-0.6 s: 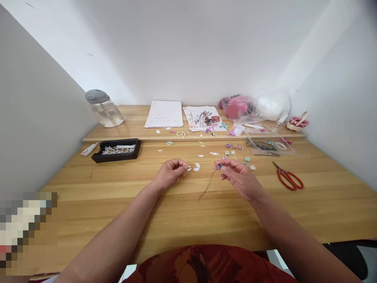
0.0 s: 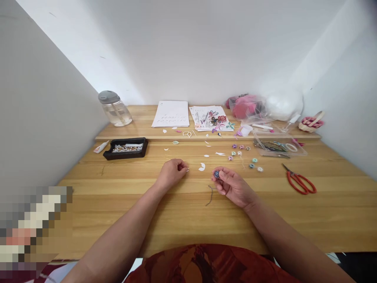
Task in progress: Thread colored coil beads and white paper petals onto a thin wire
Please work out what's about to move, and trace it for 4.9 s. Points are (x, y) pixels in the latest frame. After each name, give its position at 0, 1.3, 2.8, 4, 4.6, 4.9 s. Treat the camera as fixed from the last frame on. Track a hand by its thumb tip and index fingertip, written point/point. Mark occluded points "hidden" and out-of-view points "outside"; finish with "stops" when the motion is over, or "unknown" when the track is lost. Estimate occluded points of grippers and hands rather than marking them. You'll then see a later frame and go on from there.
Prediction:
dark blue thread bobbin: (217, 174) (207, 175) (205, 173) (199, 167) (195, 162) (201, 168)
left hand: (186, 169)/(186, 170) (206, 179)/(206, 174) (205, 178)/(203, 171) (202, 170)/(195, 165) (197, 165)/(191, 161) (204, 174)/(198, 167)
right hand: (219, 174)/(215, 174) (210, 176)/(206, 173) (206, 183)/(209, 189) (207, 184)/(208, 188) (216, 174)/(217, 161) (205, 179)/(203, 174)

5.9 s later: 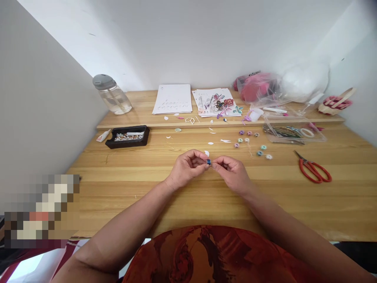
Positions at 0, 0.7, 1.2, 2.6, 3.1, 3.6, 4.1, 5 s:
dark blue thread bobbin: (209, 162) (204, 156) (204, 156) (208, 160) (205, 156) (206, 158) (209, 164) (211, 165)
left hand: (211, 167)/(206, 159) (206, 160)/(200, 154) (207, 161)/(201, 155) (209, 163)/(205, 158) (206, 159)/(201, 155) (209, 163)/(204, 156) (208, 166)/(209, 160) (210, 170)/(212, 162)
right hand: (211, 164)/(212, 166) (209, 173)/(209, 176) (208, 168)/(206, 159) (209, 170)/(206, 159) (210, 165)/(213, 171) (214, 166)/(211, 170) (217, 164)/(215, 166) (214, 162)/(217, 164)

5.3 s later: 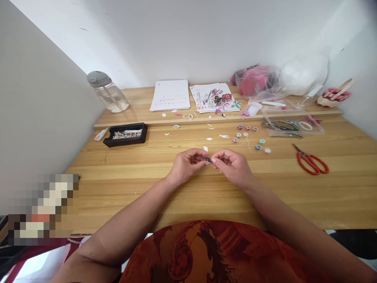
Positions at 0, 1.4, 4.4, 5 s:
dark blue thread bobbin: (209, 160) (209, 161) (265, 144) hidden
right hand: (212, 158)/(214, 161) (219, 155)/(218, 154) (264, 146)/(270, 145) (270, 142)/(275, 142)

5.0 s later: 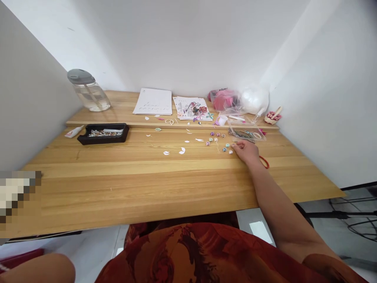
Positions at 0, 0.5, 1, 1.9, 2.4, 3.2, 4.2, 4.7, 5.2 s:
pale peach thread bobbin: (216, 139) (215, 139) (213, 151) hidden hidden (216, 159) stops
thin pale thread strand: hidden hidden hidden (199, 176) (201, 180) (188, 167) (194, 169) (190, 165) (186, 163)
right hand: (232, 146)/(236, 146) (217, 140)/(213, 138) (213, 150)/(211, 152) (203, 178)/(193, 166) (205, 181)/(197, 175) (217, 159)/(213, 156) (215, 158)/(213, 155) (215, 158)/(213, 154) (216, 159)/(209, 154)

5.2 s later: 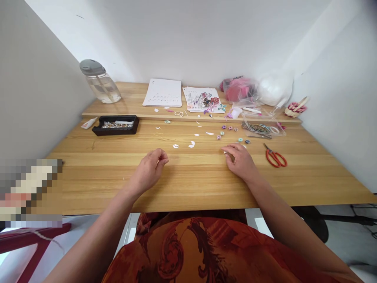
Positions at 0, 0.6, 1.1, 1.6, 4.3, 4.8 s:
thin pale thread strand: (196, 157) (193, 156) (187, 156) (183, 155) (163, 141) (168, 147)
left hand: (166, 159)/(165, 162) (161, 156)/(159, 158) (158, 156)/(157, 158) (149, 154)/(148, 156) (151, 152)/(150, 155) (158, 152)/(158, 155)
right hand: (228, 155)/(221, 149) (226, 156)/(220, 151) (221, 158)/(216, 154) (221, 155)/(219, 155) unknown

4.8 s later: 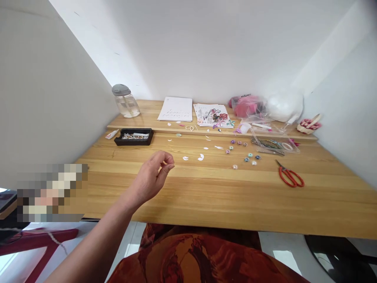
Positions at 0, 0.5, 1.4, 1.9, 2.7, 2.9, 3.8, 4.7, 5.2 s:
white paper petal: (186, 158) (186, 158) (186, 158) (187, 157) (191, 152) (197, 149) (202, 157) stops
thin pale thread strand: (180, 160) (191, 154) (200, 157) (201, 159) (203, 156) (205, 156) (208, 166) stops
left hand: (171, 164)/(171, 166) (182, 157)/(181, 161) (182, 151)/(181, 152) (188, 157)/(185, 155) (193, 151)/(188, 153) (200, 147)/(193, 150) (204, 153)/(202, 155) stops

